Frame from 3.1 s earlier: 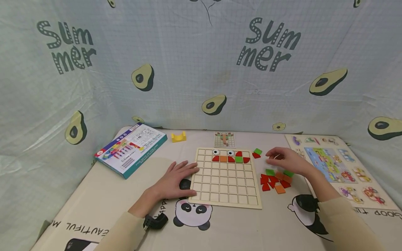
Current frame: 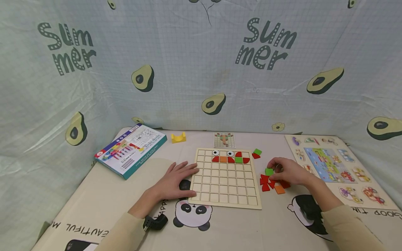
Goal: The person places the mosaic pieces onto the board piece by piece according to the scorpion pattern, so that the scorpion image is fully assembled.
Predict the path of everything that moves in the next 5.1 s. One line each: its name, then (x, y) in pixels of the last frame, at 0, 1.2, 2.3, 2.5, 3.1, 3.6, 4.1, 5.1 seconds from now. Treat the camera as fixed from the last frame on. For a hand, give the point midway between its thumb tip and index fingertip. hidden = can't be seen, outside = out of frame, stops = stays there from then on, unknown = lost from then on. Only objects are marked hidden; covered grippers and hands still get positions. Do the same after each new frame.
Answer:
green square tile: (269, 172) (264, 170) (235, 157) (229, 156) (213, 154) (208, 156) stops
right hand: (265, 174) (260, 166) (231, 154) (227, 154) (210, 152) (206, 153) (205, 155) (211, 153)

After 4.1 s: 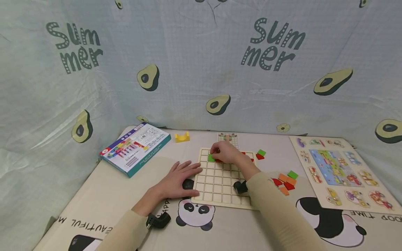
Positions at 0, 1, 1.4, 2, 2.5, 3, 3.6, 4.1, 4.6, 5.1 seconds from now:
red quarter-circle tile: (259, 157) (259, 157) (259, 157) (259, 157) (259, 156) (259, 155) (260, 155) (245, 153) (227, 150) (217, 150)
right hand: (209, 155) (214, 153) (234, 151) (251, 152) (255, 155) (255, 157) (255, 154) (241, 150) (224, 148) (214, 148)

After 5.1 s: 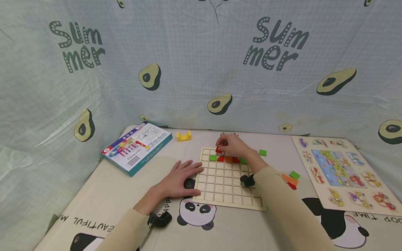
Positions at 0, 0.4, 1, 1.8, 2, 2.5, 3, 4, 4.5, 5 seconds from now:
right hand: (215, 148) (211, 147) (209, 150) (210, 147) (211, 149) (219, 148) (243, 151) (261, 176) (265, 181) (266, 181)

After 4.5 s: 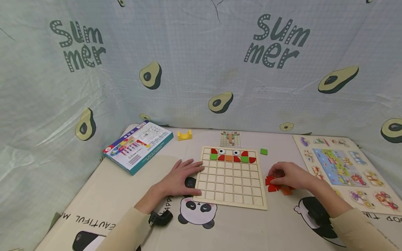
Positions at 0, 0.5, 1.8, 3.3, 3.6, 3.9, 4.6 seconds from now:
red quarter-circle tile: (270, 178) (272, 179) (237, 160) (206, 156) stops
right hand: (266, 180) (267, 180) (234, 157) (203, 153) (202, 153) (204, 154) (204, 156)

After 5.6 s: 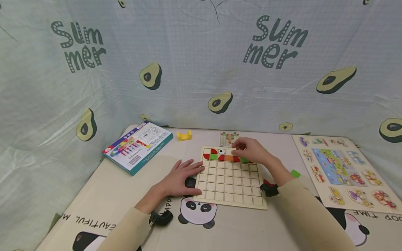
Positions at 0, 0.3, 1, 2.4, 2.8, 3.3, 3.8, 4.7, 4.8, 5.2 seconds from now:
green square tile: (295, 174) (295, 174) (295, 174) (295, 174) (295, 174) (292, 171) (283, 168) (251, 162) (248, 161) (238, 159)
right hand: (230, 151) (239, 154) (265, 157) (290, 176) (289, 175) (290, 170) (280, 167) (249, 160) (246, 159) (235, 157)

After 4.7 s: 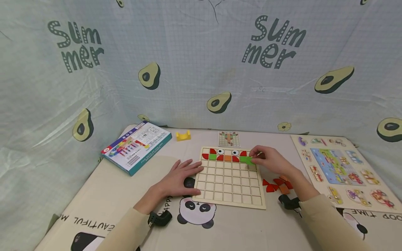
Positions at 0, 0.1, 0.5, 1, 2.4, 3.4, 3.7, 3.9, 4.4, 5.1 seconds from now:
green square tile: (251, 161) (247, 160) (237, 159) (228, 158) (219, 165) stops
right hand: (248, 159) (245, 158) (234, 156) (225, 155) (216, 163) (238, 156) (246, 157) (255, 161) (270, 167) (278, 175)

